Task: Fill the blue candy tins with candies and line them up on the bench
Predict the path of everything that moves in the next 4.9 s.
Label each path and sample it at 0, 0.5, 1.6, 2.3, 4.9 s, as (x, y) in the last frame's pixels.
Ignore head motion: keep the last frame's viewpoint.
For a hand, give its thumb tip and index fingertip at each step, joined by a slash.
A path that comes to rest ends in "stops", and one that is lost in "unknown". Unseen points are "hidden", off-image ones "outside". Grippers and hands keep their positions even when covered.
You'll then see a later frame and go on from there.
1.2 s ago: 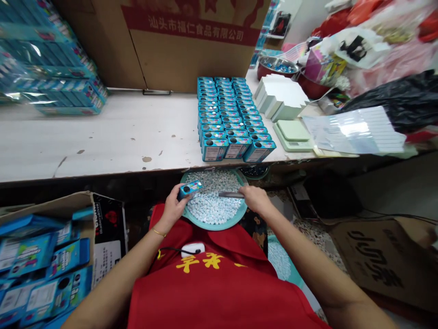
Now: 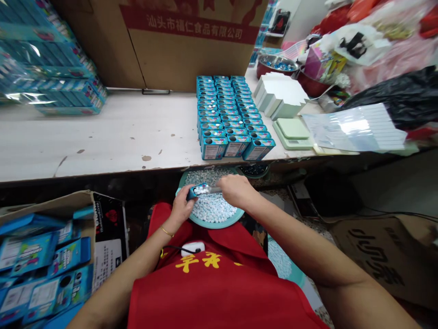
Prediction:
long metal scoop: (213, 190) (217, 198) (214, 191) (217, 197) (221, 207)
blue candy tin: (196, 192) (185, 192) (197, 193) (183, 194) (165, 139)
left hand: (195, 198)/(196, 187) (185, 197)/(183, 187) (196, 200)/(196, 188) (184, 199)/(181, 189) (53, 231)/(42, 223)
right hand: (225, 189)/(219, 190) (228, 199)/(221, 198) (228, 190)/(222, 192) (226, 199)/(220, 199) (224, 214)/(225, 211)

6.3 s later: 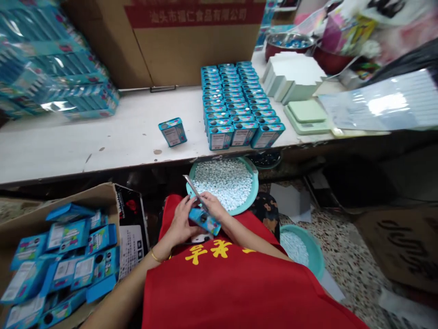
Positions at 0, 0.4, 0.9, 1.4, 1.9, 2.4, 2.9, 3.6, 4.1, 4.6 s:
long metal scoop: (194, 191) (243, 177) (227, 166) (228, 171) (229, 177) (243, 183) (225, 180) (221, 175) (241, 185) (226, 177)
blue candy tin: (205, 220) (186, 203) (180, 199) (203, 176) (217, 180) (194, 177) (191, 180) (204, 180) (201, 178) (193, 175)
left hand: (202, 226)/(195, 197) (190, 208)/(187, 199) (182, 201)/(177, 197) (205, 178)/(203, 173) (216, 185)/(214, 176) (198, 184)/(193, 177) (192, 186)/(188, 179) (208, 185)/(207, 176) (203, 182)/(200, 175) (197, 180)/(192, 172)
right hand: (199, 195)/(199, 198) (250, 183)/(243, 177) (231, 171)/(226, 168) (245, 168)/(241, 162) (237, 179)/(231, 175) (252, 184)/(248, 187) (234, 183)/(228, 182) (235, 173)/(231, 176) (250, 185)/(246, 187) (236, 181)/(231, 180)

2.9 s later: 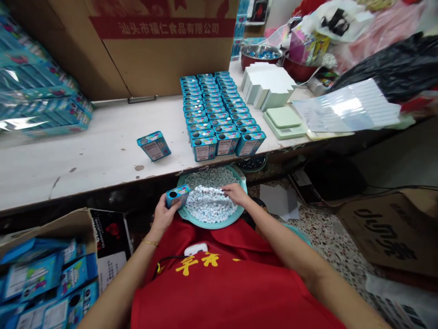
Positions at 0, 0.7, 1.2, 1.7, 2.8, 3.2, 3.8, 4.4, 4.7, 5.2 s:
long metal scoop: (214, 191) (208, 188) (230, 195) (214, 188) (226, 196) (212, 192) (204, 188) (217, 196) (209, 193) (209, 187)
blue candy tin: (178, 196) (192, 194) (188, 193) (179, 191) (186, 192) (179, 193) (191, 193) (189, 192) (181, 191) (190, 192)
left hand: (179, 202)/(175, 195) (196, 199)/(194, 189) (191, 197)/(187, 189) (183, 196)/(178, 188) (188, 198)/(183, 189) (182, 198)/(176, 190) (193, 199)/(191, 189) (189, 198)/(185, 189) (183, 196)/(178, 189) (194, 196)/(190, 187)
right hand: (223, 193)/(217, 192) (222, 185)/(218, 188) (239, 194)/(235, 196) (225, 191)/(220, 190) (235, 196)/(229, 197) (224, 193)/(219, 192) (217, 185)/(214, 187) (228, 197)/(221, 196) (219, 194)/(213, 193) (225, 184)/(217, 187)

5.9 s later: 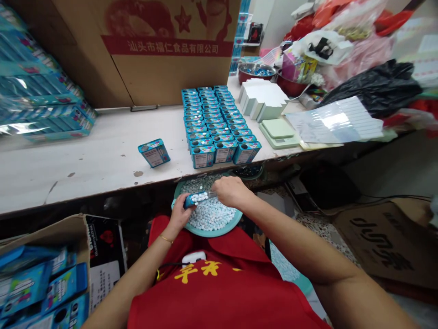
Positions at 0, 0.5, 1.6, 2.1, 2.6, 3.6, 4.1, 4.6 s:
long metal scoop: (205, 196) (220, 196) (214, 199) (228, 206) (222, 213) (215, 217) (211, 220) (224, 209)
blue candy tin: (192, 200) (191, 201) (187, 203) (170, 190) (158, 163) (158, 149) stops
blue candy tin: hidden hidden hidden hidden hidden (13, 270) (19, 278) (89, 249)
left hand: (193, 206)/(191, 195) (188, 207)/(185, 197) (183, 210)/(185, 199) (169, 195)/(163, 186) (161, 170)/(143, 154) (34, 259)/(11, 256) (13, 297)/(10, 287) unknown
right hand: (221, 192)/(217, 191) (239, 198)/(231, 198) (231, 201)/(223, 200) (242, 207)/(235, 206) (235, 216)/(227, 215) (225, 221)/(223, 220) (220, 223)/(217, 222) (237, 212)/(230, 211)

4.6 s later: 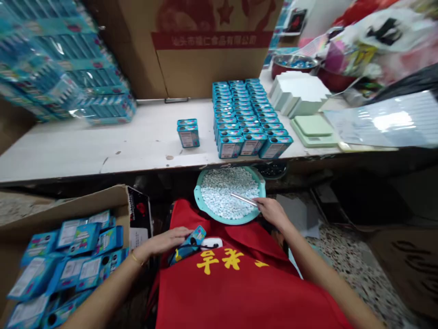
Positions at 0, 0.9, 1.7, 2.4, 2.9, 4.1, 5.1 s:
long metal scoop: (245, 199) (233, 184) (232, 178) (229, 192) (234, 182) (231, 189) (245, 185)
blue candy tin: (135, 211) (201, 195) (217, 186) (203, 185) (213, 184) (202, 184) (210, 186)
right hand: (258, 203)/(251, 202) (244, 189)/(238, 187) (244, 176)/(239, 176) (234, 192)/(228, 190) (248, 182)/(239, 183) (242, 191)/(238, 193) (261, 187)/(255, 188)

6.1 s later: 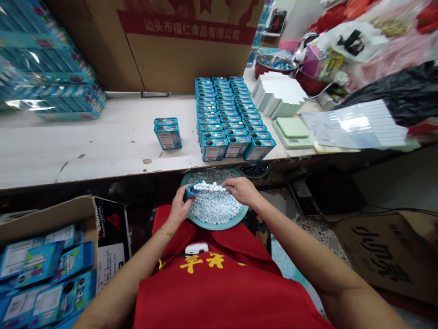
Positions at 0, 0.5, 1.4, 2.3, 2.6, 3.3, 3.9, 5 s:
long metal scoop: (214, 187) (214, 187) (218, 179) (231, 201) (225, 202) (221, 197) (218, 192) (226, 202)
blue candy tin: (193, 190) (194, 192) (187, 182) (170, 147) stops
blue candy tin: hidden hidden hidden (18, 313) (19, 316) (116, 235) (185, 195) (191, 192)
left hand: (193, 197)/(191, 186) (191, 199)/(191, 188) (184, 188)/(182, 176) (71, 291)/(71, 270) (58, 327)/(74, 282) (108, 236)/(107, 225) (187, 197)/(183, 188) (198, 195)/(194, 185)
right hand: (228, 186)/(222, 187) (233, 186)/(227, 188) (238, 182)/(229, 178) (244, 208)/(239, 205) (238, 208)/(234, 204) unknown

